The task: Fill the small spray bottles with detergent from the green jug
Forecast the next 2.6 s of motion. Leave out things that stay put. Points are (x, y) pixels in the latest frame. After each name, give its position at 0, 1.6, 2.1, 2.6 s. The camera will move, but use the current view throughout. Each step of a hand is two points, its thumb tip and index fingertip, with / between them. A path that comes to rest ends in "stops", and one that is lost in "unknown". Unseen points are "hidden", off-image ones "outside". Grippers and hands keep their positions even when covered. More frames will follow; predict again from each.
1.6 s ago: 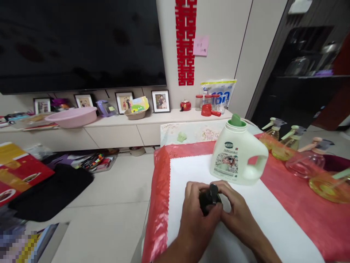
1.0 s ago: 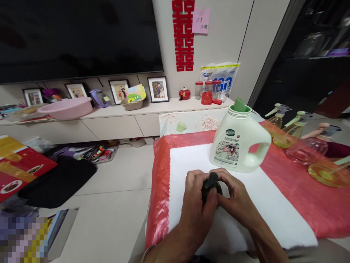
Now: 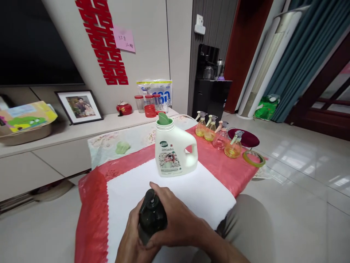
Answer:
dark green round bottle: (152, 220) (241, 160) (238, 163) (238, 163)
black pump head with white tube: (151, 199) (248, 147) (244, 148) hidden
left hand: (163, 225)/(145, 197) (159, 223)/(161, 205) (153, 228)/(158, 209) (131, 227)/(123, 195)
right hand: (147, 249)/(151, 183) (240, 162)/(257, 151) (168, 207)/(163, 191) (157, 206)/(163, 178)

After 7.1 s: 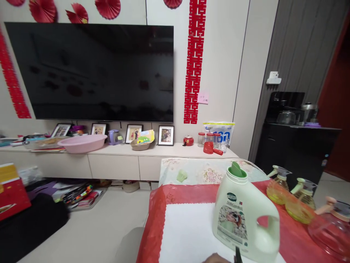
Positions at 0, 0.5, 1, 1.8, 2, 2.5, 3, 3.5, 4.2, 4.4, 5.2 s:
dark green round bottle: hidden hidden hidden (262, 168) (261, 167) (259, 162) (258, 157) (260, 153) (253, 148) stops
black pump head with white tube: hidden (170, 194) (185, 203) (185, 205) stops

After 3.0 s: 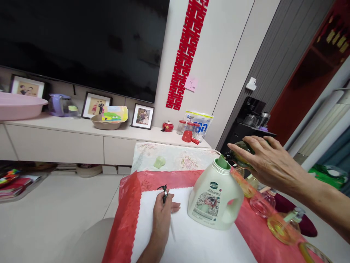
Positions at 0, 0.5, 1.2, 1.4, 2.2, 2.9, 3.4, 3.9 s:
dark green round bottle: (244, 153) (248, 150) (244, 145) (243, 145) (244, 146) (220, 256) (204, 244) (194, 229)
black pump head with white tube: (165, 194) (164, 194) (165, 194) (164, 194) (164, 194) (165, 194) (173, 197) (181, 201)
left hand: (172, 192)/(170, 193) (172, 192)/(169, 193) (171, 192)/(169, 192) (171, 193)/(168, 192) (171, 192)/(169, 193) (167, 189)/(168, 191) (176, 194)/(177, 194) (181, 199)/(185, 198)
right hand: (247, 157)/(230, 145) (253, 153)/(231, 144) (252, 149)/(224, 146) (249, 150)/(224, 147) (253, 152)/(223, 146) outside/(219, 219) (203, 253)/(206, 214) (191, 234)/(198, 205)

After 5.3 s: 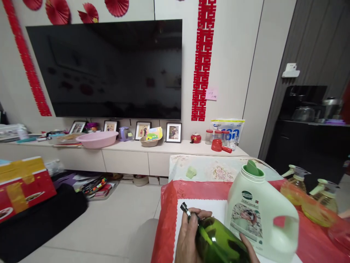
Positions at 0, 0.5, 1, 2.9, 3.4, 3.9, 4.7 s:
dark green round bottle: (220, 243) (221, 255) (217, 258) hidden (200, 178) stops
black pump head with white tube: (187, 212) (188, 212) (191, 209) hidden (201, 164) stops
grey and green trigger spray head: hidden hidden hidden outside outside (309, 250) (270, 230)
left hand: (195, 212)/(199, 213) (200, 214)/(202, 214) (202, 218)/(205, 213) unknown

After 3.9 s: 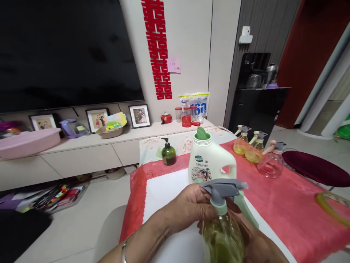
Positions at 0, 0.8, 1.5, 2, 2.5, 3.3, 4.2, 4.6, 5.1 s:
clear yellow spray bottle: (223, 239) (214, 226) (212, 220) (204, 220) (241, 196) (223, 130) (219, 127) (217, 123) (213, 118)
grey and green trigger spray head: (223, 192) (203, 185) (203, 185) (175, 185) (156, 175) (164, 182) stops
left hand: (226, 212)/(233, 203) (213, 204)/(214, 188) (208, 200)/(210, 184) (189, 191)/(176, 179) (159, 174)/(160, 173) (169, 183)/(171, 181) stops
right hand: outside/(206, 209) (218, 246)/(198, 190) (212, 236)/(204, 186) (200, 222)/(197, 194) (236, 207)/(244, 170) (223, 136)/(216, 114) (228, 125)/(206, 117) (225, 120)/(204, 115) (225, 114)/(200, 115)

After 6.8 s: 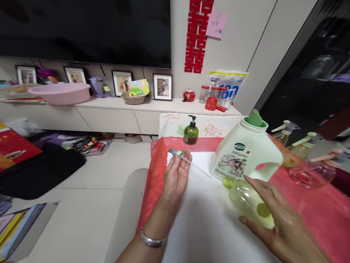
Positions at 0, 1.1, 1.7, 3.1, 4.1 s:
clear yellow spray bottle: (249, 202) (227, 193) (226, 199) (216, 204) (214, 199)
grey and green trigger spray head: (177, 153) (201, 163) (202, 161) (196, 158) (191, 158)
left hand: (179, 155)/(178, 154) (208, 171)/(206, 164) (207, 172)/(209, 164) (198, 166)/(209, 174) (194, 163)/(201, 171)
right hand: (245, 212)/(247, 179) (225, 201)/(231, 176) (233, 196)/(226, 177) (225, 191)/(211, 178) (221, 211)/(232, 181)

